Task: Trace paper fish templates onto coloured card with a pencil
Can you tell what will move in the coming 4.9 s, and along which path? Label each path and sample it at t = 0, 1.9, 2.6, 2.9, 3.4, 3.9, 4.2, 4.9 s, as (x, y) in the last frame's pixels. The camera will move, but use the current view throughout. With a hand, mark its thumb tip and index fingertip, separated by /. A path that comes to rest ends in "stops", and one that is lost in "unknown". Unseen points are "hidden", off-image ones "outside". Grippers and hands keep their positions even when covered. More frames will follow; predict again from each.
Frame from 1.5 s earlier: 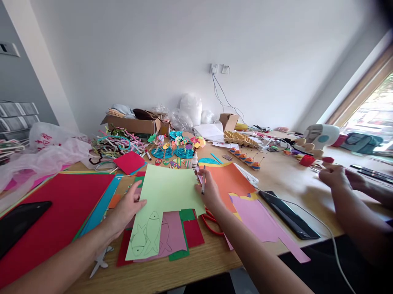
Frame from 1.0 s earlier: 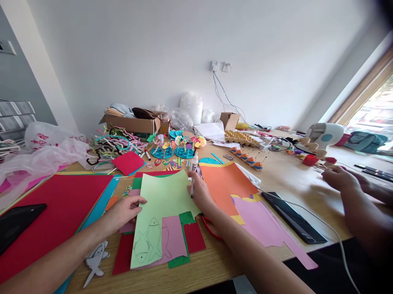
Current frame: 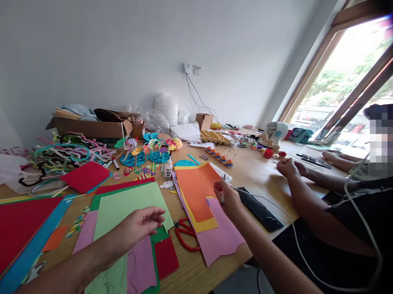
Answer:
pen with black end: (222, 194) (173, 201) (159, 204) (155, 207) (154, 210) stops
orange card sheet: (198, 186) hidden (110, 222) (111, 223) (110, 229) (106, 228) stops
right hand: (215, 190)/(212, 187) (156, 198)/(161, 198) (151, 212)/(152, 204) (149, 213)/(148, 206) (148, 217)/(148, 210) (147, 218)/(146, 210) stops

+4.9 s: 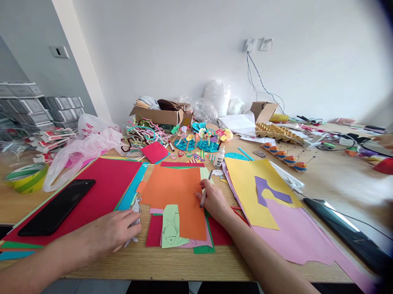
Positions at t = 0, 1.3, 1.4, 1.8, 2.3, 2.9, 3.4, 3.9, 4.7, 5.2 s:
pen with black end: (205, 190) (210, 190) (214, 194) (223, 214) (210, 204) (205, 206) (205, 206) (211, 203) (217, 230) (203, 228)
slim white paper fish template: (134, 222) (159, 209) (162, 207) (202, 218) (198, 216) (197, 220) (197, 221) stops
right hand: (199, 195)/(198, 187) (202, 189)/(202, 187) (201, 191)/(202, 192) (201, 211)/(208, 211) (201, 209)/(203, 201) (199, 212)/(197, 204) (198, 212)/(197, 204) (205, 207)/(204, 202) (211, 233)/(205, 224) (203, 240)/(190, 222)

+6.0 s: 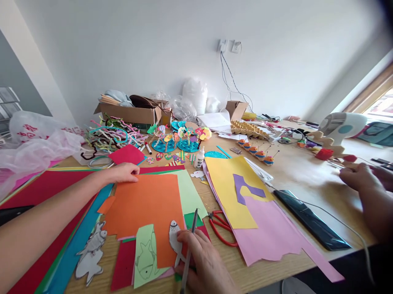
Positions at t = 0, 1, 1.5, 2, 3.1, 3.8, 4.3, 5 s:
pen with black end: (189, 251) (200, 252) (198, 254) (187, 252) (192, 241) (188, 245) stops
left hand: (139, 179)/(140, 175) (139, 186)/(144, 184) (143, 243)/(162, 247) (151, 238)/(170, 240) (153, 237)/(176, 236) (157, 237)/(173, 237) (153, 235)/(172, 234) (156, 236)/(174, 234)
right hand: (182, 264)/(175, 245) (197, 254)/(187, 245) (197, 252)/(186, 247) (187, 251)/(175, 249) (187, 246)/(178, 236) (187, 250)/(173, 240) (184, 250)/(173, 240) (183, 250)/(171, 242)

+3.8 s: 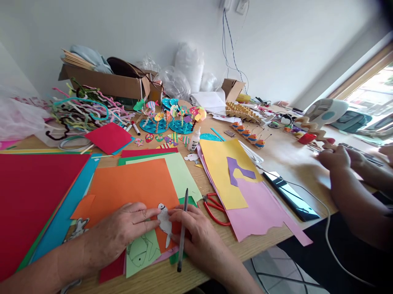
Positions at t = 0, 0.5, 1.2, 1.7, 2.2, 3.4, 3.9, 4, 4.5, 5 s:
pen with black end: (183, 229) (183, 229) (181, 230) (181, 230) (180, 230) (180, 230) (179, 229) (180, 229) (180, 230) (216, 245)
left hand: (150, 226)/(168, 223) (146, 222)/(166, 220) (149, 224)/(169, 219) (148, 224)/(165, 221) (149, 222)/(167, 222) (143, 216)/(162, 217) (144, 219)/(164, 221) (144, 220)/(165, 219) (144, 224)/(163, 229) (142, 227)/(164, 233)
right hand: (182, 232)/(167, 226) (178, 233)/(167, 226) (178, 233)/(166, 227) (179, 233)/(165, 229) (178, 233)/(165, 228) (176, 232)/(165, 229) (177, 233)/(164, 225) (178, 232)/(164, 224) (177, 233)/(165, 225) (194, 236)/(185, 237)

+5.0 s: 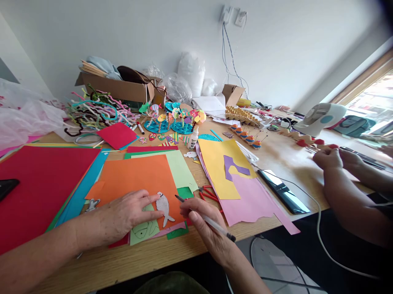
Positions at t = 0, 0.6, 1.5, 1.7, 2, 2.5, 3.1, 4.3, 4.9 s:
pen with black end: (206, 219) (186, 239) (183, 239) (182, 238) (200, 227) (191, 222) (182, 216) (180, 215) (182, 218)
left hand: (144, 210)/(163, 216) (146, 206)/(162, 210) (145, 206)/(162, 214) (146, 209)/(164, 215) (148, 209)/(164, 218) (147, 202)/(163, 214) (153, 199)/(162, 211) (154, 199)/(162, 209) (156, 202)/(162, 216)
right hand: (188, 211)/(180, 213) (176, 219)/(169, 224) (173, 220)/(166, 222) (173, 220)/(166, 224) (178, 215)/(175, 222) (174, 221)/(170, 222) (167, 213)/(163, 215) (166, 212)/(161, 214) (168, 216)/(165, 219)

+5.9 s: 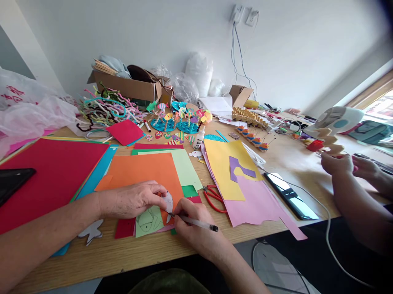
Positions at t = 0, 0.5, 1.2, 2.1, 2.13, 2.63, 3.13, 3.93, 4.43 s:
pen with black end: (193, 221) (194, 226) (195, 235) (196, 236) (196, 236) (198, 230) (197, 221) stops
left hand: (157, 201)/(170, 214) (157, 202)/(169, 216) (153, 202)/(167, 216) (156, 210)/(170, 222) (156, 210)/(170, 222) (155, 210)/(172, 224) (153, 212)/(171, 224) stops
right hand: (180, 219)/(175, 221) (178, 222)/(175, 224) (179, 231)/(174, 233) (180, 231)/(174, 233) (180, 231)/(174, 233) (182, 228)/(179, 231) (184, 220)/(181, 223) stops

